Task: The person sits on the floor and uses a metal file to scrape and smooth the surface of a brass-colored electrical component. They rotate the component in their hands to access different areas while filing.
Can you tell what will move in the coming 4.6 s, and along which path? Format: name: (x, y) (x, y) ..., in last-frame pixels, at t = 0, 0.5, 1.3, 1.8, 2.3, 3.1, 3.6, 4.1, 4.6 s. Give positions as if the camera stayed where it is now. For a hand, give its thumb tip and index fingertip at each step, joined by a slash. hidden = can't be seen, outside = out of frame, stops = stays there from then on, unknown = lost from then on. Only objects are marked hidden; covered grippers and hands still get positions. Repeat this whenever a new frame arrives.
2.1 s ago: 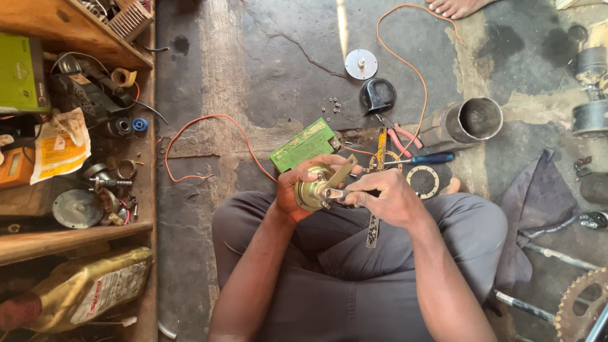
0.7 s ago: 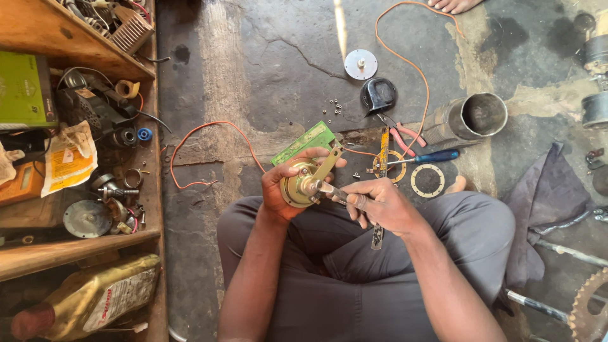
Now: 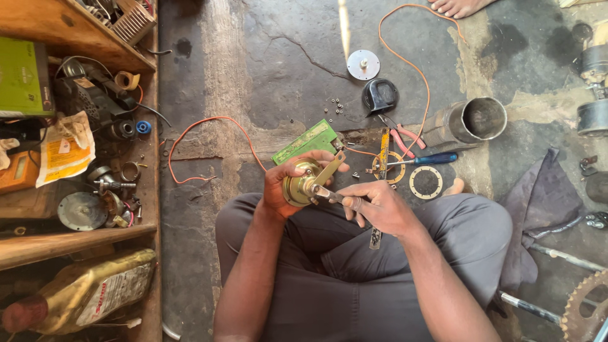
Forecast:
brass horn body with bracket: (304, 183) (299, 181) (297, 166) (296, 166) (291, 165) (290, 169) (296, 168) (307, 168) (317, 173)
silver socket spanner: (336, 197) (334, 191) (333, 187) (330, 185) (460, 144) (487, 161) (467, 175) stops
yellow and grey flat blade (file): (382, 177) (382, 177) (382, 177) (382, 177) (382, 177) (382, 177) (382, 177) (382, 177) (418, 182)
left hand: (299, 169)/(333, 156) (294, 163)/(313, 152) (304, 160)/(299, 144) (303, 158)/(297, 144) (283, 155)/(286, 129) (287, 155)/(281, 145) (302, 157)/(286, 149) (316, 165)/(294, 146) (334, 183)/(306, 155)
right hand: (346, 201)/(337, 197) (337, 191)/(351, 212) (333, 190)/(339, 216) (331, 189)/(331, 216) (473, 152)/(462, 136) (464, 180)/(464, 180) (387, 178)/(406, 181) (392, 181)/(403, 189) (405, 165)/(401, 162)

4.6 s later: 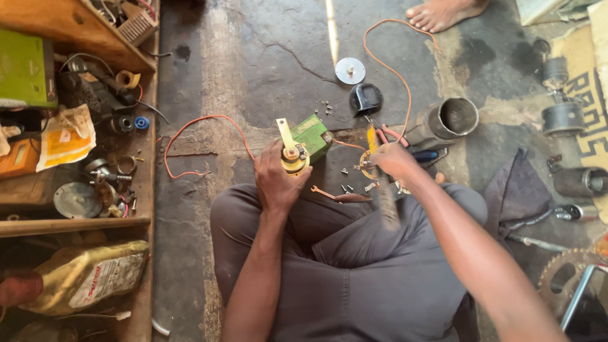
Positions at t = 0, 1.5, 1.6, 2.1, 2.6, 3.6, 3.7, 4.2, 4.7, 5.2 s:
yellow and grey flat blade (file): (382, 179) (332, 203) (335, 206) (343, 216) (343, 222) (353, 209) (350, 209) (342, 205) stops
right hand: (371, 161)/(368, 159) (321, 194)/(313, 153) (322, 194)/(314, 153) (332, 204)/(324, 164) (329, 208)/(321, 167) (335, 195)/(327, 160) (332, 193)/(325, 158) (328, 193)/(320, 158) (325, 189)/(321, 153) (325, 188)/(321, 152)

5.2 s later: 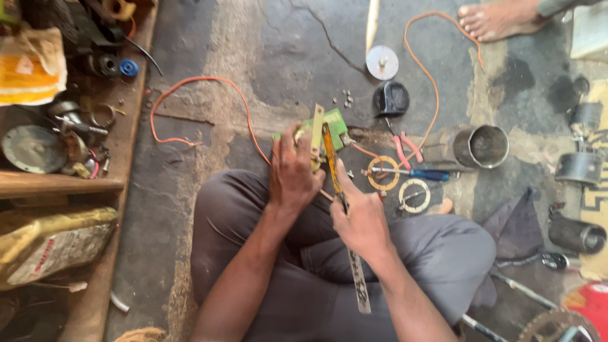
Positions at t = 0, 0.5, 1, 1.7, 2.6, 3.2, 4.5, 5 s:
yellow and grey flat blade (file): (346, 218) (341, 211) (339, 205) (340, 210) (339, 212) (338, 206) (338, 209) (340, 213)
right hand: (337, 198)/(341, 156) (333, 193)/(338, 151) (333, 190)/(340, 149) (332, 189)/(342, 153) (333, 183)/(341, 152) (333, 179)/(341, 150) (332, 184)/(337, 149) (334, 188)/(338, 153)

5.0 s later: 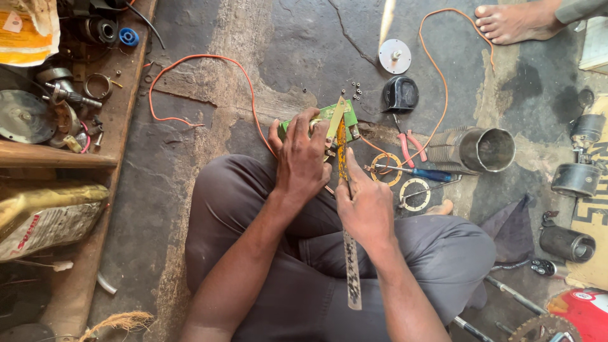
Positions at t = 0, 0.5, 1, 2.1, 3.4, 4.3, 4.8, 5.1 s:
yellow and grey flat blade (file): (347, 209) (350, 218) (346, 215) (344, 212) (360, 222) (343, 206) (340, 212) (341, 215)
right hand: (342, 183)/(350, 148) (345, 191)/(350, 154) (342, 190)/(349, 155) (341, 183)/(351, 149) (350, 193)/(354, 158) (341, 181)/(350, 147) (337, 185)/(348, 150) (337, 190)/(347, 155)

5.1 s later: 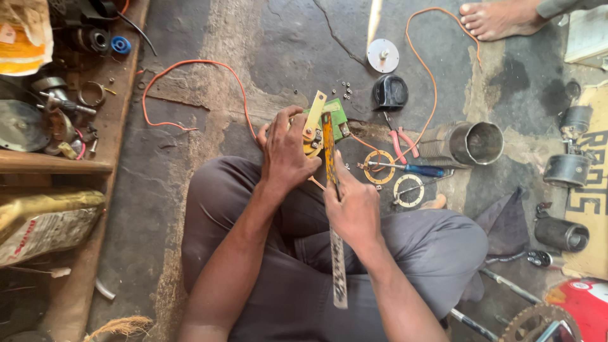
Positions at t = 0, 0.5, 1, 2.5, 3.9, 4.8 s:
brass horn body with bracket: (311, 139) (310, 138) (311, 139) (307, 143) (310, 150) (298, 148)
yellow and grey flat blade (file): (334, 210) (338, 219) (334, 201) (375, 194) (346, 193) (343, 206)
left hand: (315, 157)/(308, 116) (314, 158)/(307, 117) (314, 161)/(308, 117) (329, 160)/(309, 116) (311, 137)/(314, 135) (266, 125)/(299, 124)
right hand: (330, 185)/(338, 151) (335, 194)/(339, 158) (332, 182)/(338, 146) (377, 169)/(392, 138) (329, 184)/(338, 165) (338, 183)/(346, 147)

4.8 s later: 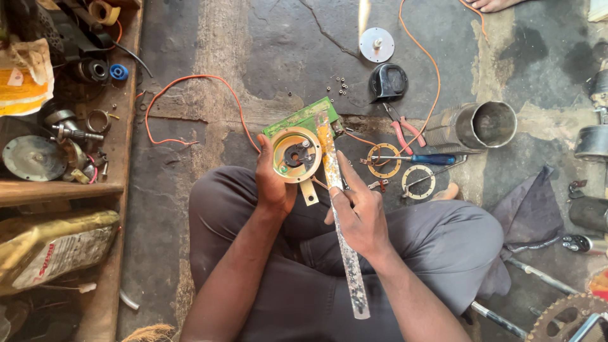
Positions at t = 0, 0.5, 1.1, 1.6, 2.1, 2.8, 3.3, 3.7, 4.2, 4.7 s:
brass horn body with bracket: (295, 156) (295, 156) (277, 147) stops
yellow and grey flat blade (file): (341, 214) (335, 220) (337, 228) (342, 238) (389, 212) (448, 165) (377, 198) (344, 231) (363, 239) (354, 244)
left hand: (260, 137)/(293, 131) (261, 139)/(291, 133) (240, 136)/(273, 127) (231, 134)/(266, 122) (233, 131)/(271, 124) (237, 126)/(274, 125) stops
right hand: (334, 190)/(341, 151) (328, 195)/(335, 153) (326, 205)/(333, 160) (328, 208)/(332, 164) (382, 179)/(354, 155) (418, 168)/(434, 130) (372, 170)/(364, 151) (327, 189)/(317, 172) (327, 196)/(316, 170) (324, 184)/(314, 170)

